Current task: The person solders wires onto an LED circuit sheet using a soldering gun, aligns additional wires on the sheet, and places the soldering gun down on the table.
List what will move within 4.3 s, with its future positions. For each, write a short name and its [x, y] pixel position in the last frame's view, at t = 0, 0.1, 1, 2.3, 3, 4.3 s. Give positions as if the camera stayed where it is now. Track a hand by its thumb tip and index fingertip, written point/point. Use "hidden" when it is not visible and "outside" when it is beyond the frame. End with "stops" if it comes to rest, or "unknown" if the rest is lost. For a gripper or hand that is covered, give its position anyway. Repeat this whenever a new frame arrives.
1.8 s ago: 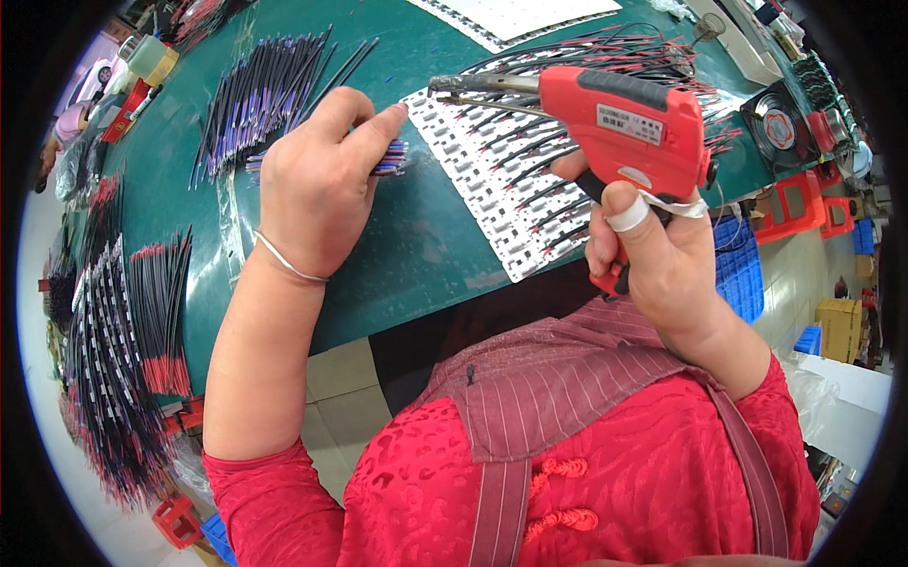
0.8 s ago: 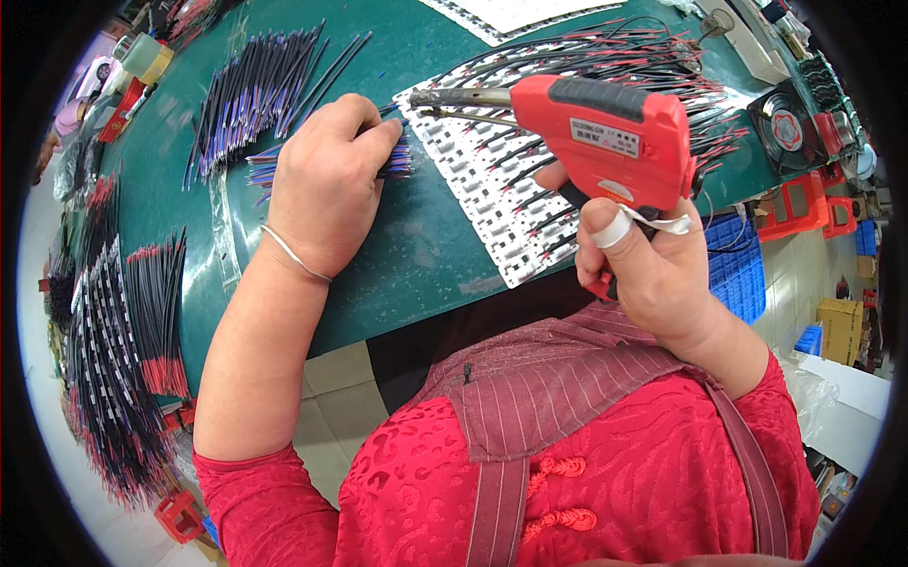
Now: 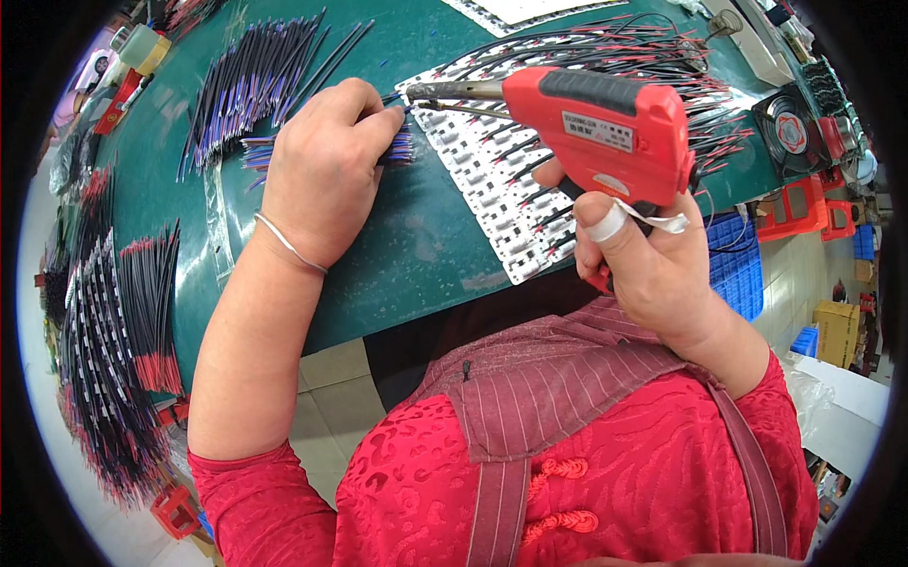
red soldering gun: [599, 132] [597, 132] [618, 136] [603, 132] [611, 129] [632, 167]
small bunch of blue-tipped black wires: [383, 149] [383, 149] [373, 140] [376, 146] [378, 149] [391, 166]
left hand: [368, 141]/[401, 112] [367, 141]/[402, 110] [357, 135]/[393, 111] [353, 134]/[396, 110] [361, 137]/[399, 111] [379, 157]/[405, 129]
right hand: [575, 207]/[563, 166] [573, 209]/[566, 175] [582, 212]/[577, 176] [571, 204]/[567, 172] [575, 207]/[568, 162] [598, 243]/[590, 203]

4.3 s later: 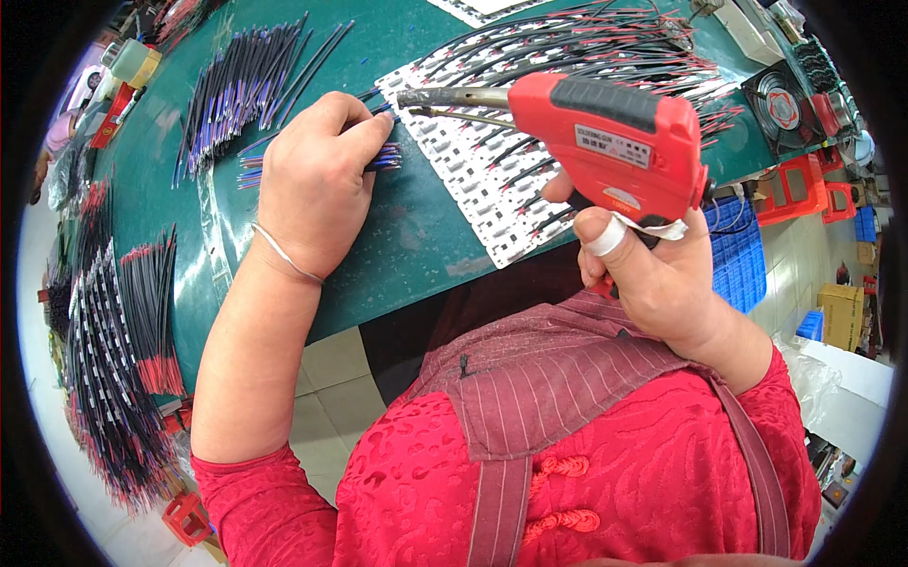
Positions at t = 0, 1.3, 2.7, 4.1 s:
red soldering gun: [610, 142] [614, 140] [620, 148] [644, 178]
small bunch of blue-tipped black wires: [375, 159] [376, 156] [374, 156] [379, 181]
left hand: [362, 151]/[386, 122] [364, 148]/[390, 117] [360, 143]/[390, 122] [357, 170]/[396, 132]
right hand: [579, 221]/[570, 181] [580, 215]/[572, 170] [584, 224]/[577, 183] [600, 265]/[596, 209]

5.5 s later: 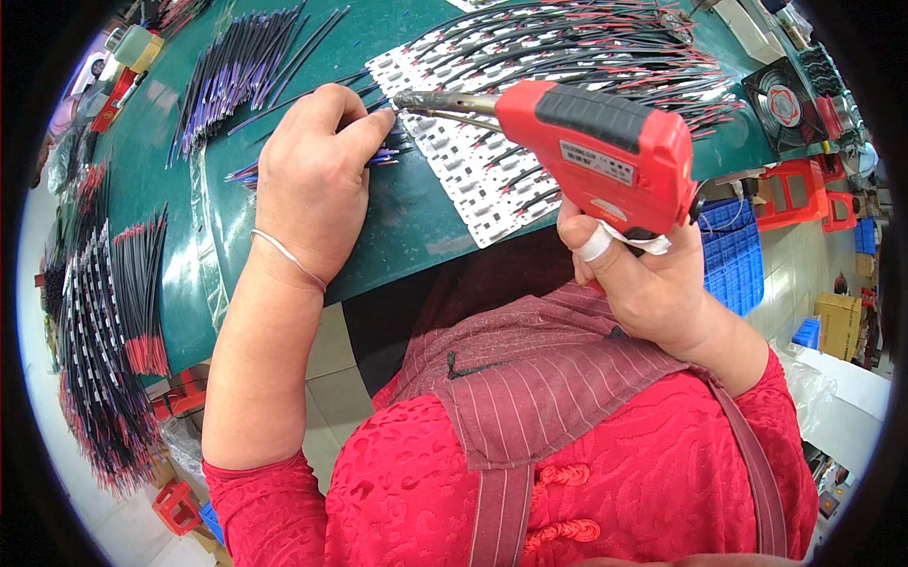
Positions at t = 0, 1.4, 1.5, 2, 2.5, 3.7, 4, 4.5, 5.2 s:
red soldering gun: [597, 152] [608, 150] [603, 150] [596, 152] [623, 147] [603, 164] [604, 156] [600, 158] [629, 159]
left hand: [360, 143]/[385, 118] [349, 149]/[382, 118] [351, 149]/[383, 117] [353, 152]/[384, 118] [352, 153]/[382, 120] [349, 147]/[378, 130] [349, 138]/[381, 122] [338, 142]/[381, 114] [338, 144]/[383, 114]
right hand: [562, 237]/[559, 202] [571, 231]/[567, 184] [569, 233]/[564, 185] [561, 236]/[559, 204] [581, 229]/[576, 177] [574, 237]/[567, 201] [572, 234]/[565, 190] [572, 234]/[564, 201] [587, 239]/[582, 195]

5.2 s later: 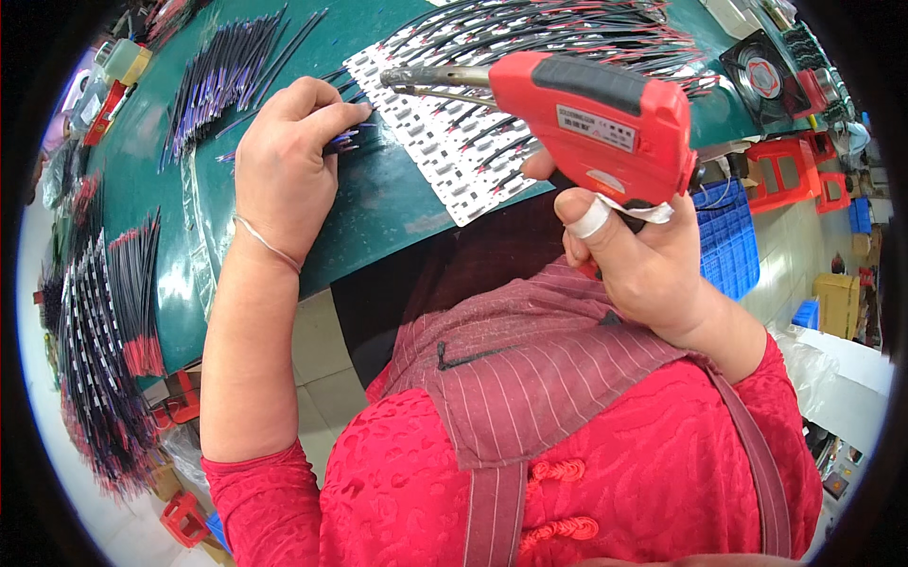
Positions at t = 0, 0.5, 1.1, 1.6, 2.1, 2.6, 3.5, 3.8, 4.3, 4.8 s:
red soldering gun: [594, 123] [636, 133] [615, 149] [600, 152] [584, 151] [607, 145] [592, 154] [602, 150] [610, 146] [635, 160]
small bunch of blue-tipped black wires: [340, 142] [333, 165] [358, 162] [362, 164] [363, 162] [365, 162] [352, 154] [353, 154] [355, 153] [351, 178]
left hand: [320, 136]/[361, 105] [304, 150]/[357, 73] [332, 159]/[369, 118] [348, 164]/[373, 124] [344, 160]/[370, 125] [347, 159]/[374, 126] [344, 154]/[373, 127] [343, 153]/[372, 126] [333, 155]/[371, 119] [327, 156]/[379, 114]
right hand: [559, 203]/[552, 162] [597, 212]/[586, 166] [579, 233]/[573, 175] [568, 239]/[562, 195] [551, 229]/[552, 182] [565, 229]/[564, 167] [562, 234]/[556, 187] [566, 230]/[562, 185] [568, 227]/[569, 184] [593, 234]/[591, 185]

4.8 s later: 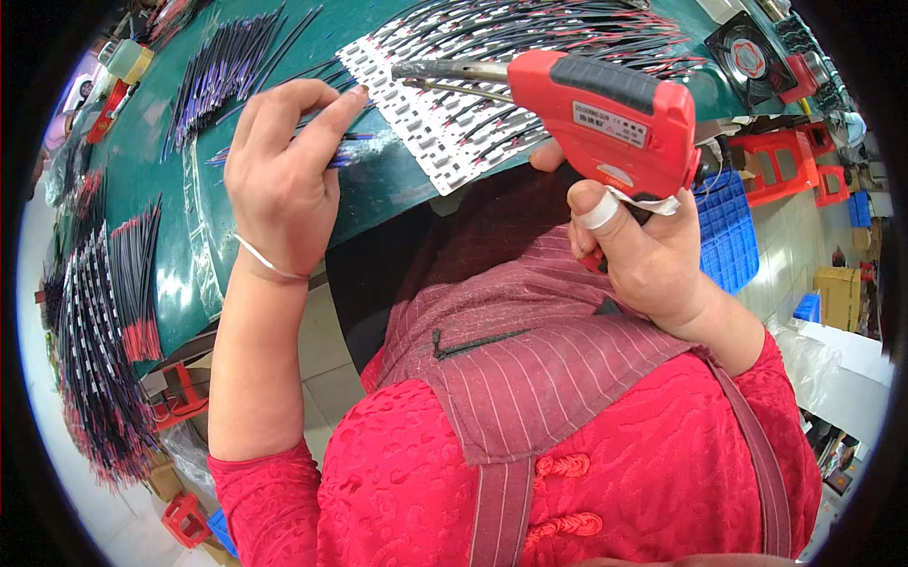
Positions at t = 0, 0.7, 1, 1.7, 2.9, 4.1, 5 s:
red soldering gun: [606, 120] [614, 133] [599, 139] [580, 136] [593, 141] [582, 141] [642, 145]
small bunch of blue-tipped black wires: [339, 155] [346, 161] [356, 160] [359, 160] [351, 151] [348, 151] [323, 190]
left hand: [317, 136]/[365, 93] [324, 158]/[360, 114] [342, 155]/[370, 119] [345, 158]/[371, 121] [332, 152]/[369, 116] [332, 149]/[367, 119] [307, 163]/[351, 105]
right hand: [569, 194]/[565, 147] [584, 205]/[571, 164] [570, 222]/[561, 170] [552, 212]/[546, 164] [571, 214]/[558, 182] [556, 218]/[550, 177] [610, 214]/[591, 177]

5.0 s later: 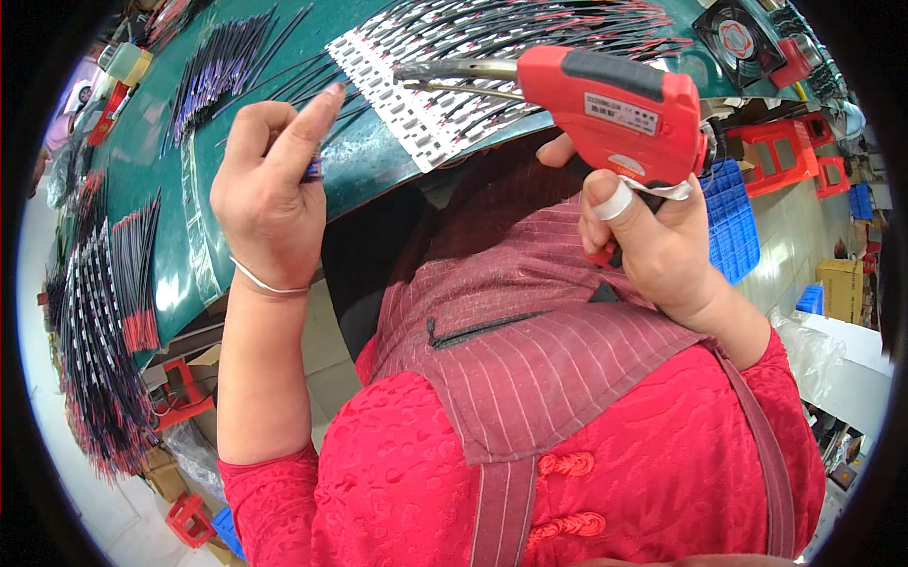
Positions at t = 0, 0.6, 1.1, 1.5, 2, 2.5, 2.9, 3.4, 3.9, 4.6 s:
red soldering gun: [616, 111] [634, 125] [613, 127] [590, 134] [585, 129] [586, 131] [598, 130] [592, 130] [577, 137] [604, 135]
small bunch of blue-tipped black wires: [312, 170] [344, 166] [351, 157] [358, 159] stops
left hand: [298, 146]/[338, 90] [322, 151]/[365, 96] [336, 144]/[374, 98] [342, 155]/[371, 118] [339, 153]/[372, 113] [341, 153]/[373, 113] [341, 150]/[369, 117] stops
right hand: [587, 179]/[567, 145] [601, 194]/[585, 152] [584, 201]/[568, 147] [561, 211]/[553, 156] [555, 206]/[545, 154] [560, 218]/[549, 174] [569, 208]/[558, 152] [563, 206]/[551, 155] [551, 216]/[546, 173] [567, 209]/[560, 164]

